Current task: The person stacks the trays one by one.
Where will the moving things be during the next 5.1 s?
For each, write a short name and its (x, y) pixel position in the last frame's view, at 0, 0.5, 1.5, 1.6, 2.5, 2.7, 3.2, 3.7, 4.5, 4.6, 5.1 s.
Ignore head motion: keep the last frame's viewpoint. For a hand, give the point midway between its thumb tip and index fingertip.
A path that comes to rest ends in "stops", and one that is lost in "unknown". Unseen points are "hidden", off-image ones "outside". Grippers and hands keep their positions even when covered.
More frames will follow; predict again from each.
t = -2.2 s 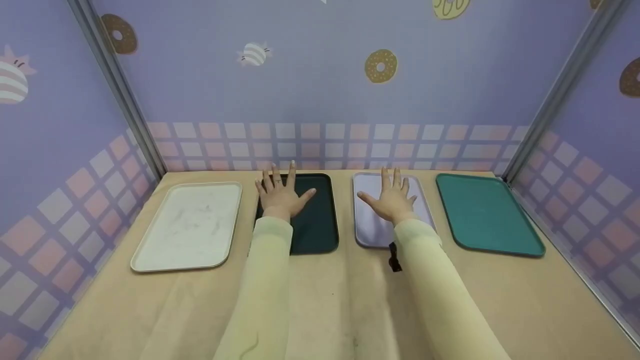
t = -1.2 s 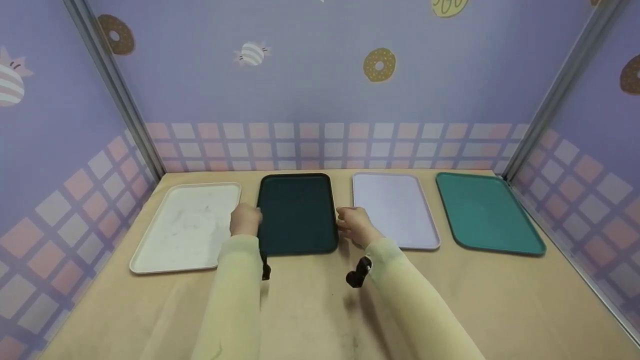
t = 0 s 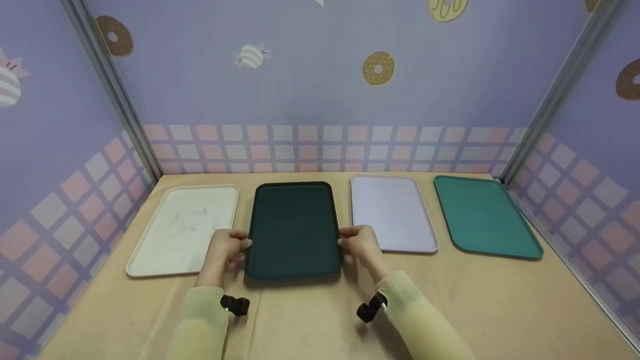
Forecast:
dark green tray: (294, 229) (299, 248) (299, 257) stops
left hand: (246, 234) (245, 252) (245, 261) stops
right hand: (335, 232) (337, 252) (339, 262) (339, 263) (401, 222) (429, 222) (432, 231) (432, 232) (429, 235) stops

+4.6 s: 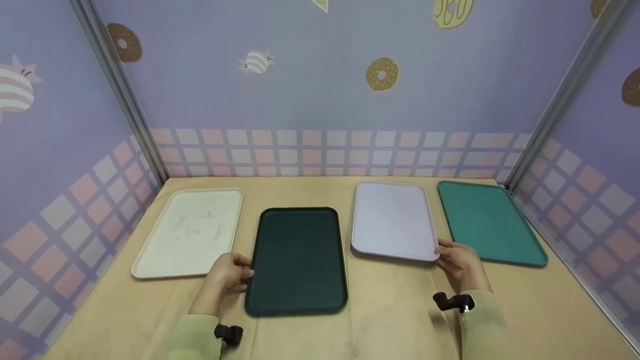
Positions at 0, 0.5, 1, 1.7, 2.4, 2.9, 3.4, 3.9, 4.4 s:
lavender tray: (394, 220) (392, 215) (370, 211) (327, 227) (303, 237) (297, 247) (297, 254) stops
left hand: (249, 265) (248, 264) (256, 241) (271, 240) (257, 245) (252, 250) (250, 256) stops
right hand: (432, 240) (430, 238) (411, 232) (371, 239) (347, 252) (339, 259) (338, 267) stops

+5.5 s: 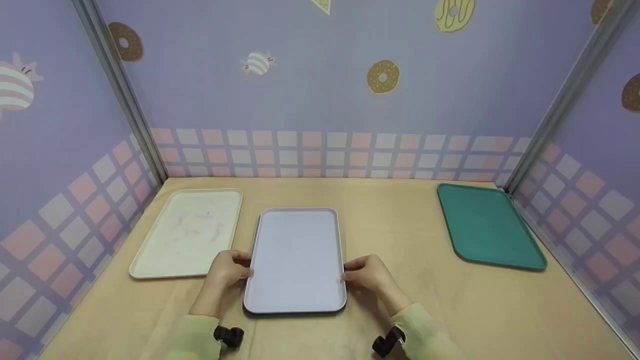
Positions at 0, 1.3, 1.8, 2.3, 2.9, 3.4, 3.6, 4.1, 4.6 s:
stained white tray: (189, 232) (189, 232) (189, 232) (196, 233) (200, 235) (200, 234) (197, 234) (196, 225) (217, 221)
left hand: (249, 262) (213, 242) (151, 235) (138, 251) (146, 255) (151, 251) (152, 251) (145, 249) (166, 245)

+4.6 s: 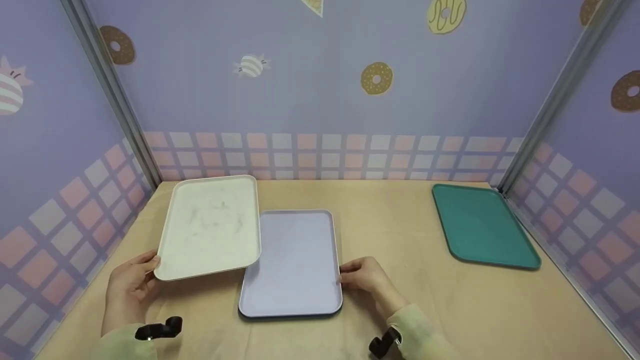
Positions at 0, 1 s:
stained white tray: (211, 225) (268, 229)
left hand: (160, 250) (211, 244)
right hand: (335, 272) (322, 254)

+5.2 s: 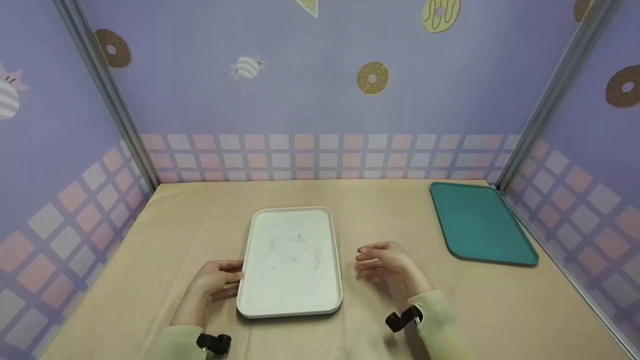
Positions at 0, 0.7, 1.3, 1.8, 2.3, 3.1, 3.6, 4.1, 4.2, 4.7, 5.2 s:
teal tray: (482, 223) (482, 223) (482, 223) (478, 223) (475, 222) (465, 221) (459, 221) (457, 219) (456, 219) (448, 217) (432, 213)
right hand: (356, 248) (417, 219) (494, 217) unknown

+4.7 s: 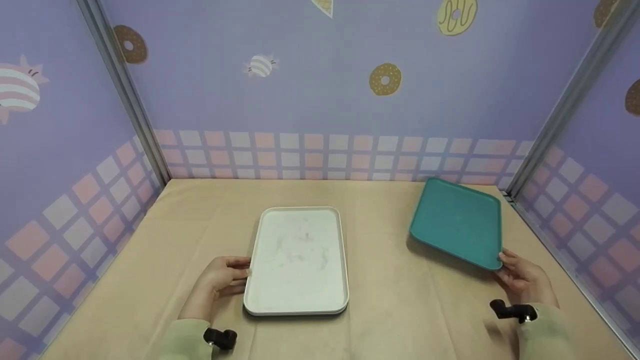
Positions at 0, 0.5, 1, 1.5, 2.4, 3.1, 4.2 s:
teal tray: (458, 222) (441, 218) (419, 214) (401, 214) (366, 219) (329, 234) (299, 252)
left hand: (250, 262) (250, 262) (250, 262) (250, 262) (257, 240) (278, 245) (249, 261)
right hand: (493, 247) (479, 241) (460, 235) (441, 232) (412, 236) (377, 248) (343, 266)

